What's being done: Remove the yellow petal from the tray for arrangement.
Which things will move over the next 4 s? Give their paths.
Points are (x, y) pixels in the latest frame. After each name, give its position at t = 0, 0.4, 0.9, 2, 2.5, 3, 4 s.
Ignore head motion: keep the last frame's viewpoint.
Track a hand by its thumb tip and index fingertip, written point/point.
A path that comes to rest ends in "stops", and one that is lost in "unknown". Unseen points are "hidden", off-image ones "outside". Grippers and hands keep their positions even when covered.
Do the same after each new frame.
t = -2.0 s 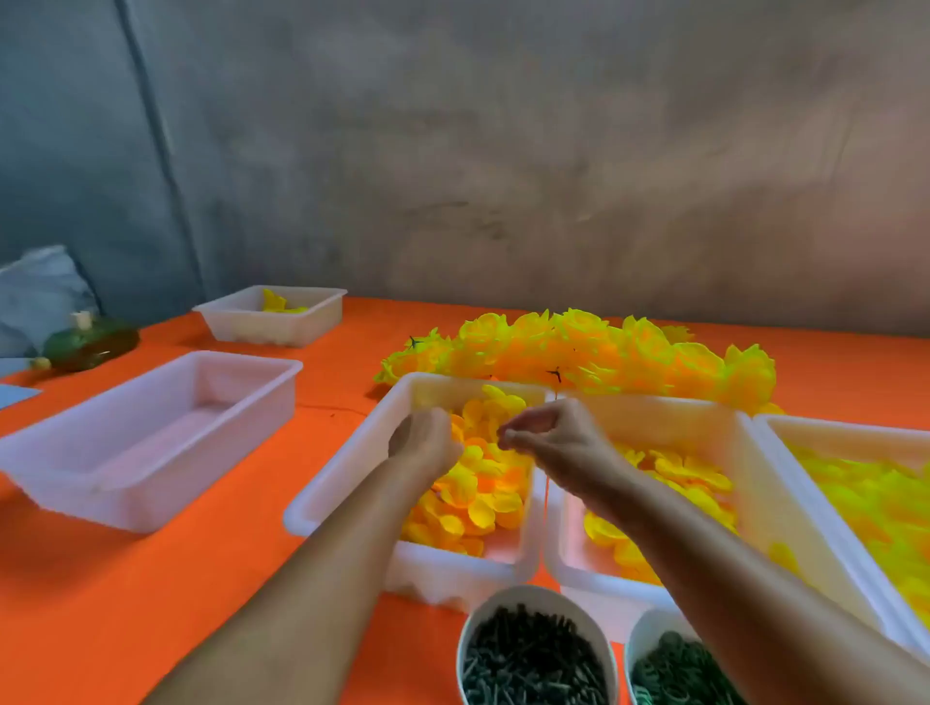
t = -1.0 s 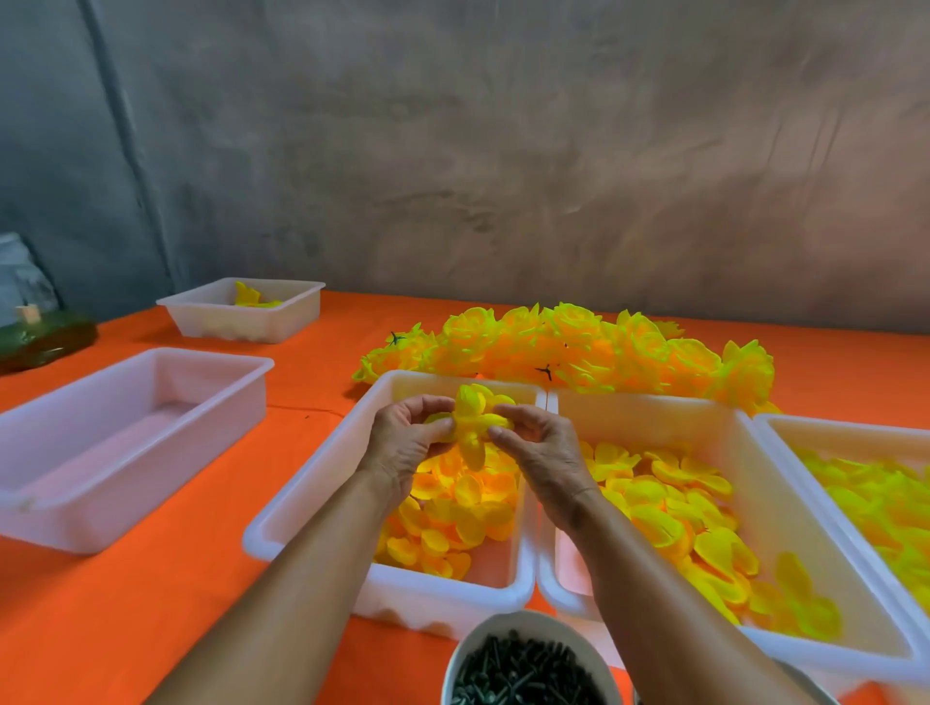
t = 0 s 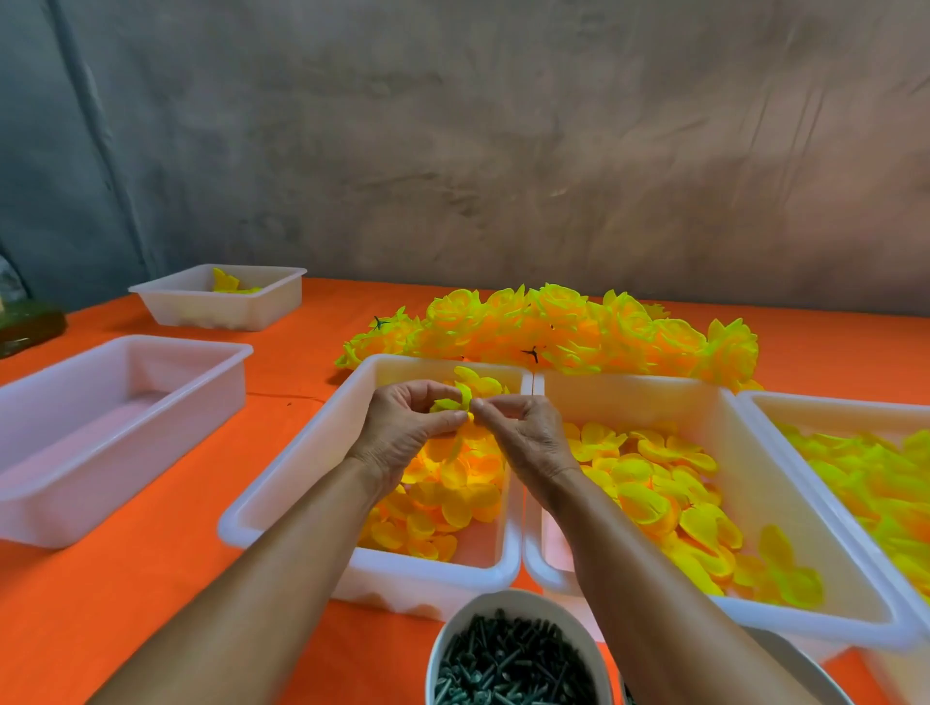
left hand: (468, 415)/(465, 396) (453, 403)/(463, 387) (460, 415)/(458, 405) (470, 383)/(463, 374) (459, 401)/(457, 398) (453, 390)/(438, 400) (445, 401)/(438, 413)
right hand: (469, 397)/(466, 410) (482, 409)/(473, 405) (499, 400)/(487, 402) (490, 398)/(483, 398) (480, 407)/(486, 392) (468, 414)/(475, 408) (480, 409)/(481, 406)

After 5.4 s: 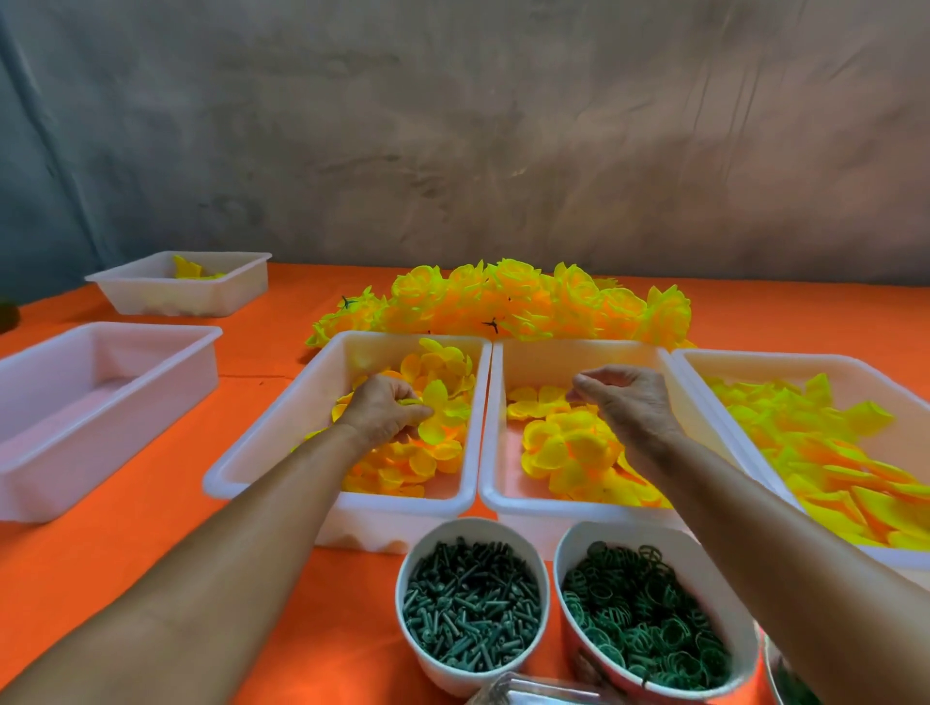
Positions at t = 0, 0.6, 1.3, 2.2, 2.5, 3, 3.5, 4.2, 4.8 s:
yellow four-lobed petal: hidden hidden (560, 397) (566, 386) (567, 390) (552, 418) (554, 419) (544, 411) (549, 399)
yellow four-lobed petal: hidden hidden (560, 397) (566, 386) (567, 390) (552, 418) (554, 419) (544, 411) (549, 399)
yellow four-lobed petal: hidden hidden (560, 397) (566, 386) (567, 390) (552, 418) (554, 419) (544, 411) (549, 399)
left hand: (430, 408)/(418, 415) (439, 370)/(417, 388) (543, 402)/(550, 369) (540, 381)/(532, 391) (547, 395)/(556, 382) (547, 398)/(542, 401) (550, 399)/(548, 398) (547, 396)/(545, 392) (552, 406)/(550, 390)
right hand: (571, 378)/(568, 383) (588, 438)/(592, 414) (586, 411)/(579, 399) (584, 380)/(572, 385) (581, 384)/(574, 383) (564, 399)/(565, 384) (569, 384)/(559, 397) (568, 395)/(562, 398) (570, 396)/(568, 401)

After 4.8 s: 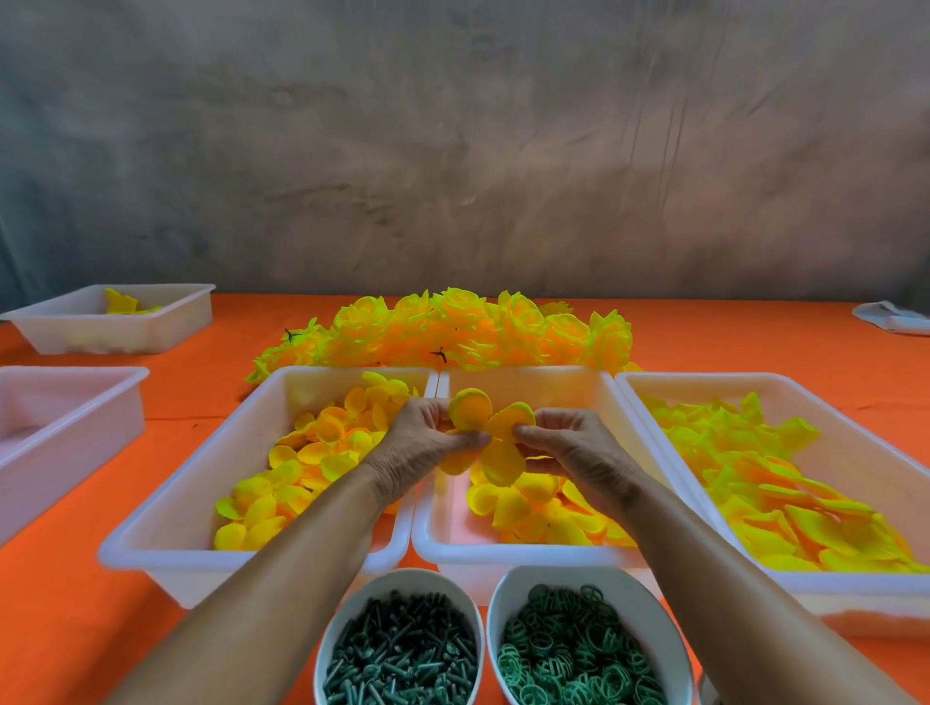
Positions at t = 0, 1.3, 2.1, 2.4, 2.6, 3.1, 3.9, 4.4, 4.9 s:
yellow four-lobed petal: (487, 433) (511, 414) (496, 407) (495, 409) (510, 416) (519, 417) (528, 426) (527, 428) (518, 432)
yellow four-lobed petal: (487, 433) (511, 414) (496, 407) (495, 409) (510, 416) (519, 417) (528, 426) (527, 428) (518, 432)
yellow four-lobed petal: (487, 433) (511, 414) (496, 407) (495, 409) (510, 416) (519, 417) (528, 426) (527, 428) (518, 432)
left hand: (490, 440)/(487, 424) (525, 432)/(498, 397) (487, 401)/(492, 386) (489, 406)/(490, 393) (497, 406)/(468, 370) (520, 445)/(516, 426) (523, 441)/(513, 424) (525, 448)/(516, 432) (516, 432)/(514, 430)
right hand: (508, 429)/(506, 435) (516, 411)/(503, 437) (500, 431)/(493, 436) (503, 438)/(497, 418) (519, 428)/(521, 413) (512, 435)/(514, 418) (520, 422)/(518, 425) (509, 434)/(530, 444) (517, 404)/(508, 426)

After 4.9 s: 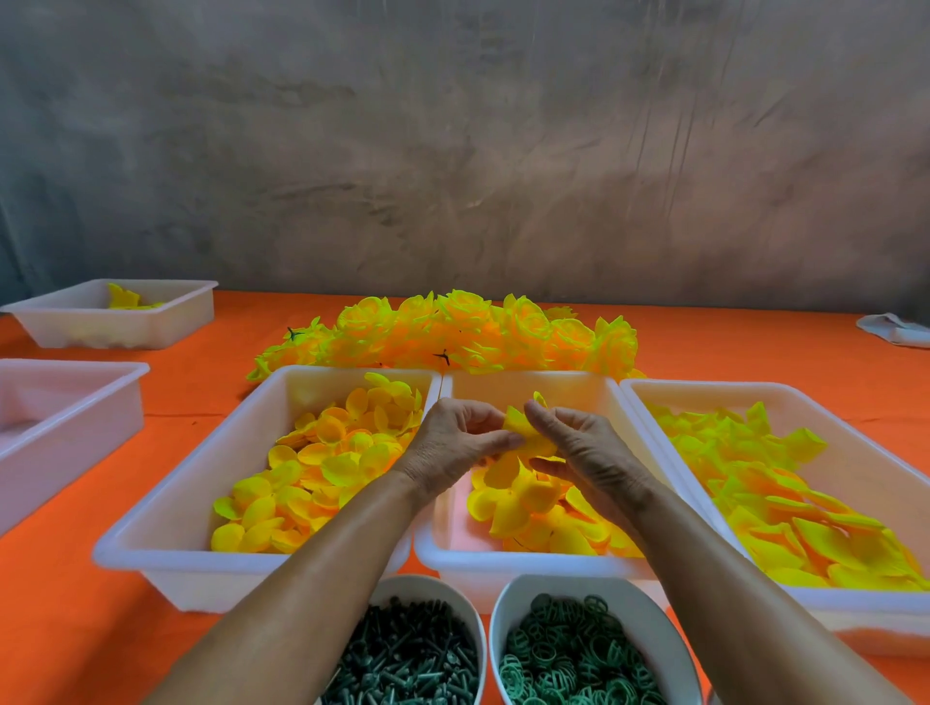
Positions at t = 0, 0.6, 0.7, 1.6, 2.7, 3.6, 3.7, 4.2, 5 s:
yellow four-lobed petal: (523, 438) (521, 427) (521, 425) (516, 423) (516, 423) (504, 417) (510, 421) (512, 426) (506, 412)
yellow four-lobed petal: (523, 438) (521, 427) (521, 426) (516, 424) (529, 440) (555, 440) (559, 442) (557, 470) (564, 431)
yellow four-lobed petal: (523, 438) (521, 427) (521, 426) (516, 424) (529, 440) (555, 440) (559, 442) (557, 470) (564, 431)
left hand: (521, 437)/(519, 435) (536, 433)/(503, 442) (538, 441)/(507, 442) (527, 438)/(521, 432) (488, 432)/(501, 416) (496, 408)/(502, 412) (494, 412)/(502, 411) (513, 416)/(492, 428) (495, 403)/(485, 419)
right hand: (524, 408)/(513, 431) (518, 415)/(517, 440) (515, 422)/(514, 445) (517, 424)/(503, 429) (544, 429)/(523, 433) (546, 391)/(531, 423) (544, 385)/(526, 417) (533, 415)/(536, 437) (569, 397)/(563, 389)

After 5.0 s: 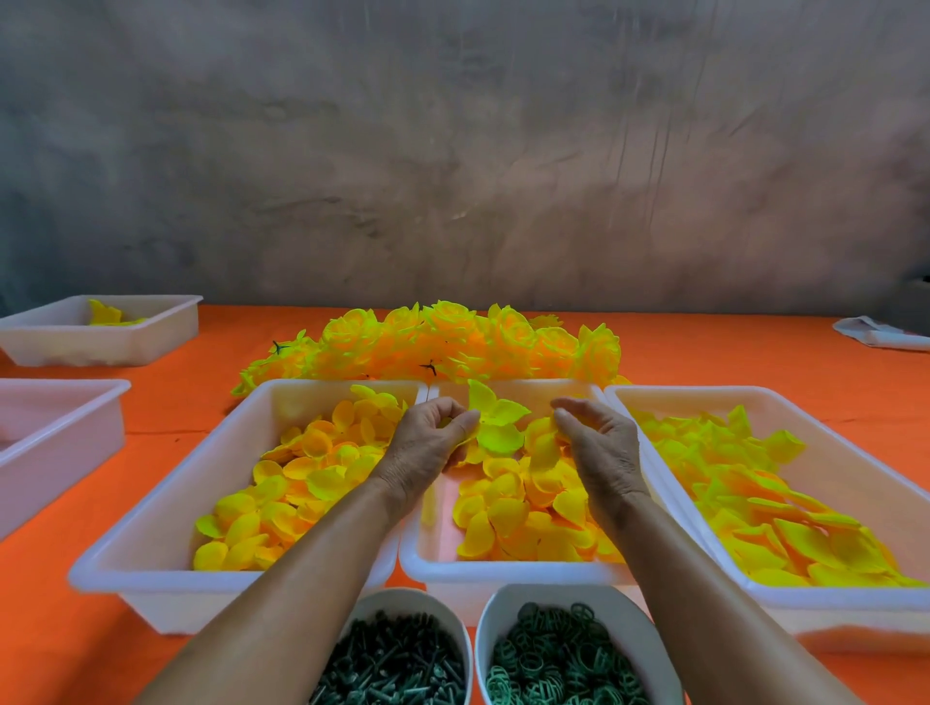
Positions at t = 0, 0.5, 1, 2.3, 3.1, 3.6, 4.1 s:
yellow four-lobed petal: (490, 422) (498, 424) (532, 503) (522, 512) stops
yellow four-lobed petal: (548, 439) (561, 412) (548, 408) (525, 429) (462, 395) (475, 406) (488, 420)
yellow four-lobed petal: (548, 439) (564, 412) (550, 409) (531, 431) (541, 424) (566, 423) (565, 424)
left hand: (479, 413)/(469, 428) (496, 432)/(490, 433) (513, 516)/(509, 509) (532, 470)/(510, 433) (454, 399)/(459, 405) (463, 404)/(470, 414) (481, 421)/(474, 422)
right hand: (552, 405)/(546, 397) (563, 413)/(576, 376) (555, 409)/(593, 373) (514, 408)/(540, 435) (548, 404)/(556, 406) (572, 408)/(591, 393) (565, 422)/(587, 397)

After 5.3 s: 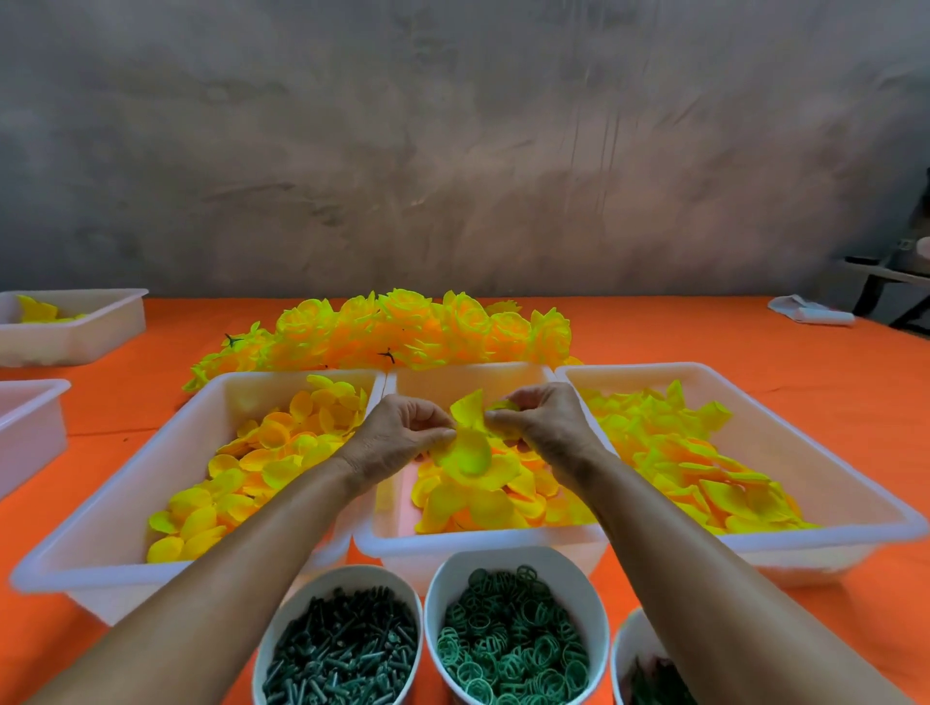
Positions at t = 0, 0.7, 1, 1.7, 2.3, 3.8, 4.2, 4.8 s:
yellow four-lobed petal: (469, 433) (508, 472) stops
large yellow pointed petal: hidden hidden hidden hidden (666, 421) (674, 394) (638, 410) (624, 404)
left hand: (453, 434)/(457, 431) (483, 452)/(478, 426) (528, 435)/(522, 417) (615, 410)/(611, 409) (611, 417)/(603, 420) (610, 405)/(600, 405) (647, 421)/(615, 412) (603, 413)/(612, 415)
right hand: (482, 417)/(491, 414) (616, 409)/(609, 408) (674, 415)/(667, 411) (652, 454)/(644, 428) (665, 432)/(656, 415) (663, 388)/(675, 396) (620, 412)/(632, 414) (627, 406)/(621, 405)

